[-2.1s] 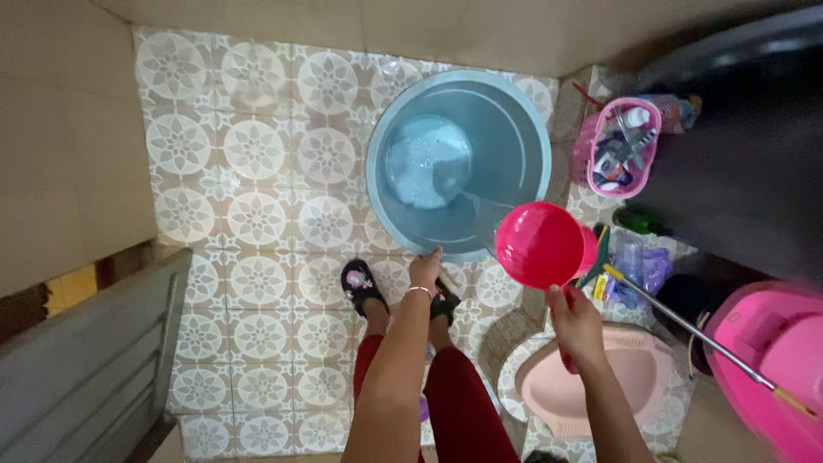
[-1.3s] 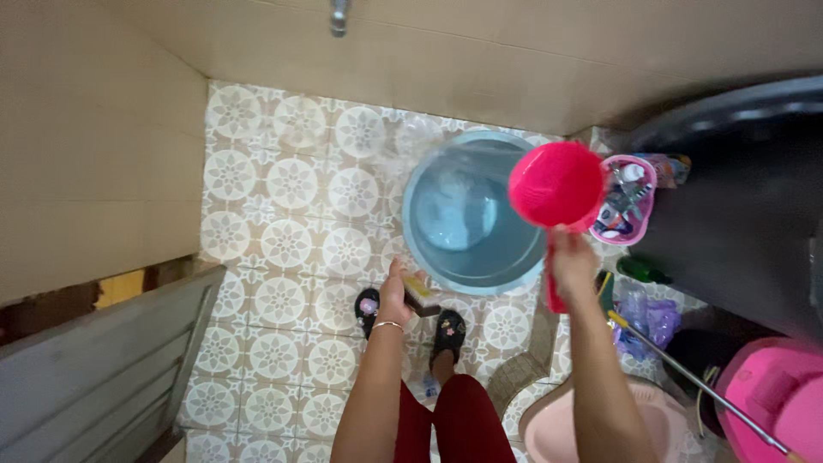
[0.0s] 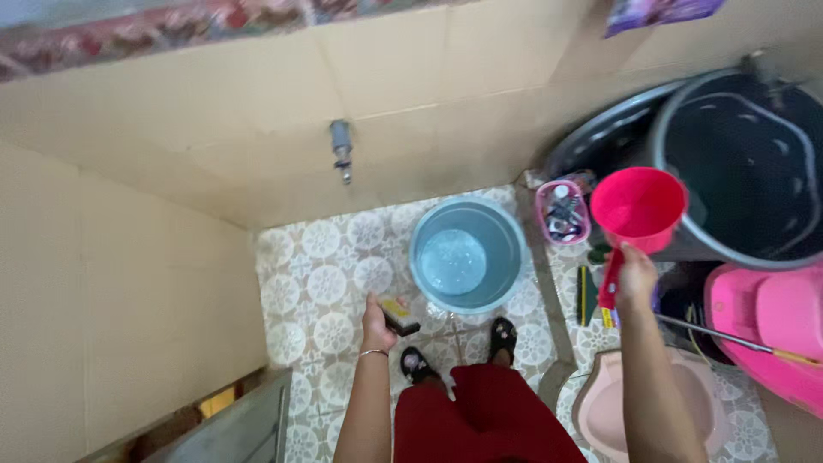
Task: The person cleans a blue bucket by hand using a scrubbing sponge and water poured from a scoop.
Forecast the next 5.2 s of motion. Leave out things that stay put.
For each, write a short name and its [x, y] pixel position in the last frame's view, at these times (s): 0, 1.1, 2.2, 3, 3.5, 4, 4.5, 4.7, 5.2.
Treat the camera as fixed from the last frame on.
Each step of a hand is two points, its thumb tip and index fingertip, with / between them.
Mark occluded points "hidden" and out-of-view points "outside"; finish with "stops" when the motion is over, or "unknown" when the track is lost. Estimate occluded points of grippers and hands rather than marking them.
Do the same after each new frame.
blue plastic bucket: [467, 255] [467, 255] [463, 259] [443, 258] [428, 259] [435, 261] [443, 253] [442, 254] [481, 261]
pink-red water scoop: [638, 211] [687, 238] [665, 202] [551, 338] [483, 282] [509, 286] [504, 243] [548, 219] [707, 245]
black and yellow scrub brush: [400, 315] [488, 288] hidden hidden hidden hidden hidden hidden [491, 308]
left hand: [370, 293]/[391, 295] [465, 263]/[481, 270] [501, 292]/[494, 292] [482, 300]/[470, 295] [439, 274]/[430, 275] [437, 283]/[430, 282] [481, 282]/[472, 276] [499, 286]/[488, 278] [485, 281]/[479, 275]
right hand: [624, 241]/[615, 244] [678, 239]/[687, 238] [716, 245]/[698, 253] [573, 356]/[580, 346] [508, 306]/[516, 297] [516, 309]/[526, 299] [527, 296]/[534, 275] [572, 280]/[580, 260] [644, 245]/[663, 236]

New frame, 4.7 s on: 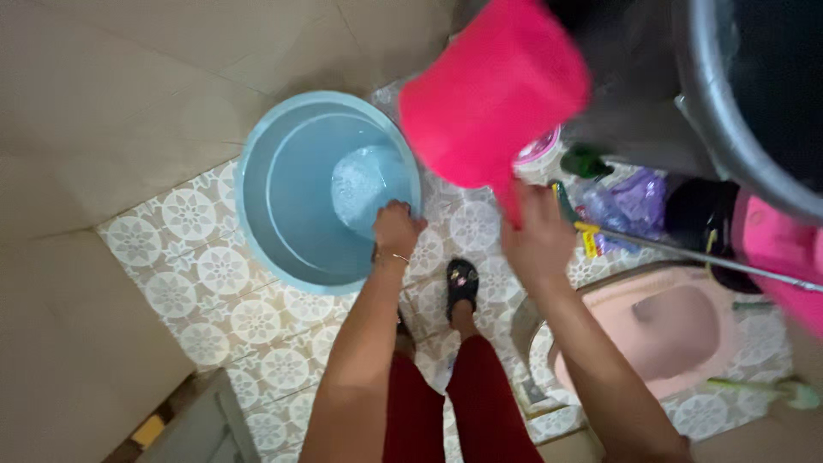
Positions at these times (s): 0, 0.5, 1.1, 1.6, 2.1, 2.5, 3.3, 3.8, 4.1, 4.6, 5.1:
blue plastic bucket: [329, 192] [388, 193] [394, 187] [387, 203] [552, 320] [694, 411] [720, 462] outside outside outside [745, 450]
pink-red water scoop: [492, 96] outside stops
black and yellow scrub brush: hidden [412, 261] [438, 231] [480, 243] [654, 424] outside [623, 382] [575, 347] [613, 355] [647, 379] [658, 410]
left hand: [425, 222]/[409, 212] [397, 223]/[390, 213] [339, 237]/[301, 239] [309, 244]/[299, 225] [458, 334]/[453, 305] [607, 396]/[607, 372] [681, 370]/[713, 341] [679, 377]/[715, 349] [679, 393]/[719, 361] [678, 388]/[720, 359] [676, 385]/[716, 354]
right hand: [511, 215]/[520, 180] [642, 128]/[685, 102] [422, 252]/[434, 236] [465, 244]/[478, 235] [635, 414]/[642, 407] outside [635, 370]/[630, 365] [561, 346]/[571, 335] [611, 348]/[619, 348] [632, 375]/[647, 368] [538, 362]/[547, 340]

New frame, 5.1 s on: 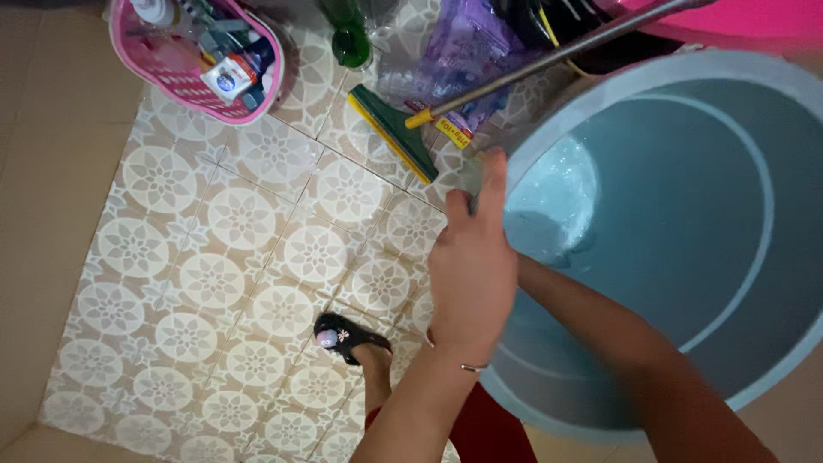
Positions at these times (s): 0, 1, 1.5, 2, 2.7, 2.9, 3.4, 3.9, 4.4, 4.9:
blue plastic bucket: [649, 247] [670, 315] [670, 307] [685, 285] [685, 281] [684, 269] [681, 284] [708, 308] [684, 310] [688, 313]
black and yellow scrub brush: [604, 215] [668, 306] [657, 295] [789, 292] outside [583, 74] [740, 129] [579, 156] [528, 181] [494, 214]
left hand: [490, 234]/[492, 151] [485, 258]/[495, 190] [477, 252]/[487, 178] [483, 239]/[489, 166] [487, 256]/[473, 193] [484, 266]/[466, 197] [487, 260]/[461, 232] [503, 267]/[488, 232] [501, 258]/[484, 229] [499, 256]/[480, 222]
right hand: [429, 275]/[425, 242] [657, 324]/[653, 297] [642, 306]/[649, 284] [790, 329]/[776, 271] outside [548, 101]/[567, 74] [743, 112]/[799, 133] [574, 150]/[605, 131] [524, 176]/[550, 155] [499, 202]/[509, 192]

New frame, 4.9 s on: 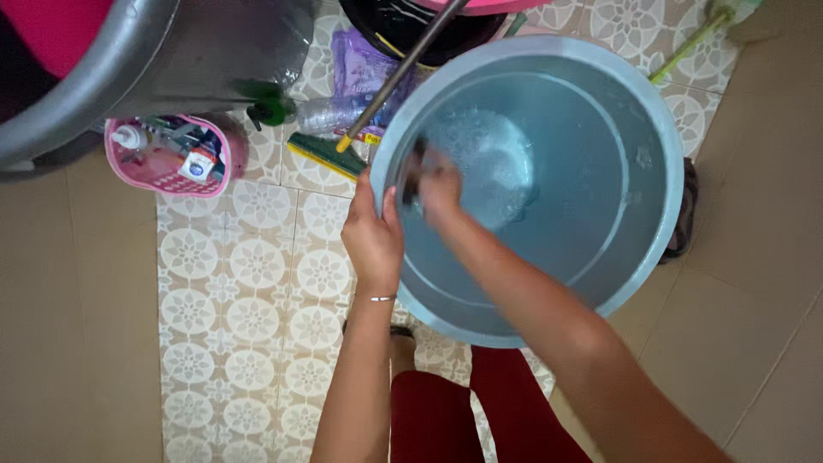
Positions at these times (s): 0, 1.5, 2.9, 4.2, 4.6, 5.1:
blue plastic bucket: [526, 190] [546, 206] [530, 179] [552, 213] [554, 184] [556, 175]
black and yellow scrub brush: [415, 171] [549, 243] hidden [499, 175] [477, 200] [475, 201]
left hand: [389, 183]/[368, 160] [417, 190]/[404, 163] [421, 170]/[415, 127] [419, 170]/[407, 175] [431, 167]/[411, 141] [438, 154]/[417, 132]
right hand: [414, 159]/[424, 151] [523, 251]/[528, 240] [441, 200]/[443, 185] [473, 207]/[465, 198] [479, 208]/[492, 185] [462, 207]/[465, 196]

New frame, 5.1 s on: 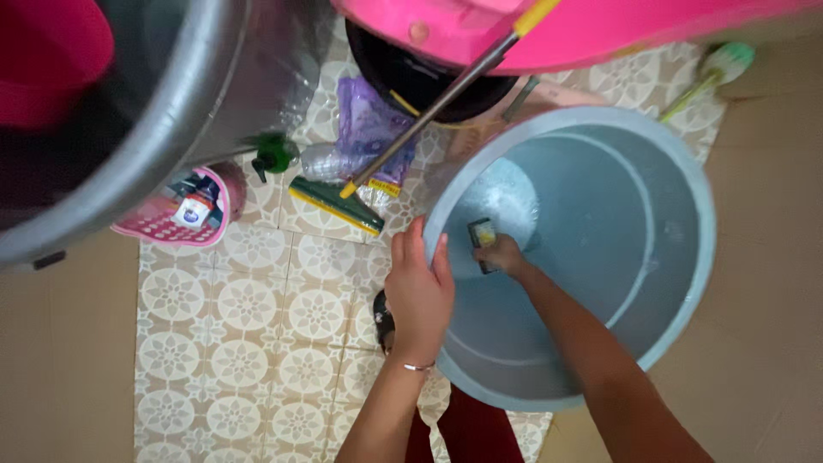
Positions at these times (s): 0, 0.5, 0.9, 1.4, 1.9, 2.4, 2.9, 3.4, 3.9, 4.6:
blue plastic bucket: [567, 257] [562, 264] [568, 252] [568, 238] [550, 237] [539, 240] [537, 234] [549, 246] [582, 251] [572, 269]
black and yellow scrub brush: [485, 244] [684, 185] [598, 90] [693, 128] [721, 244] [641, 324] [617, 325] [490, 353] [461, 322] [727, 254]
left hand: [442, 236]/[421, 213] [445, 241]/[424, 220] [446, 250]/[427, 223] [436, 253]/[413, 231] [421, 260]/[403, 235] [415, 275]/[395, 253] [413, 278]/[392, 259] [425, 287]/[408, 266] [383, 285]/[422, 254] [441, 266]/[426, 254]
right hand: [472, 252]/[474, 239] [730, 167]/[690, 157] [587, 92]/[596, 78] [678, 132]/[711, 101] [701, 256]/[740, 231] [628, 330]/[641, 306] [604, 344]/[615, 310] [479, 360]/[474, 337] [453, 341]/[450, 302] [709, 244]/[704, 247]

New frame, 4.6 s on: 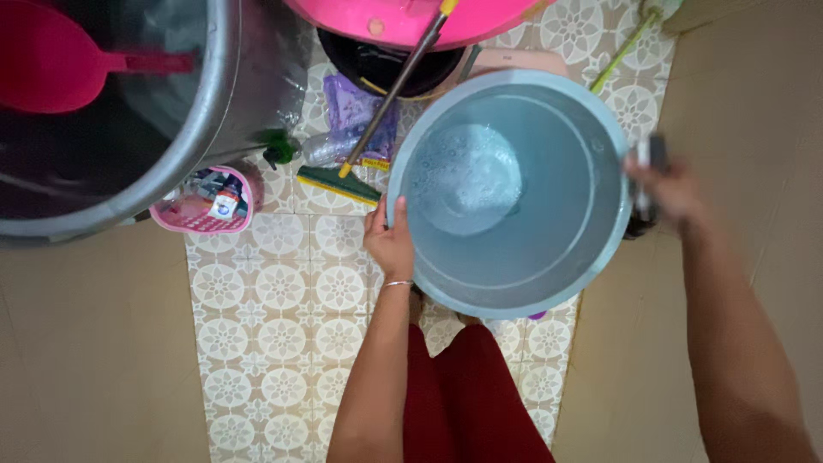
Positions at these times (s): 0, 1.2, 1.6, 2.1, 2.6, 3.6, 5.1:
blue plastic bucket: [508, 193] [648, 265] [700, 287] [505, 223] [501, 211] [498, 207] [487, 206]
black and yellow scrub brush: [649, 176] [626, 237] [612, 227] [500, 227] [621, 185] [611, 164] [584, 213]
left hand: [401, 200]/[390, 193] [576, 290]/[558, 291] [568, 282]/[560, 286] [453, 261]/[447, 273] [449, 243]/[438, 250] [430, 249]/[428, 256] [442, 233]/[435, 250]
right hand: [629, 167]/[631, 173] [585, 234]/[608, 229] [571, 226]/[594, 214] [488, 235]/[511, 201] [598, 185]/[598, 179] [597, 164]/[608, 152] [568, 209]/[571, 195]

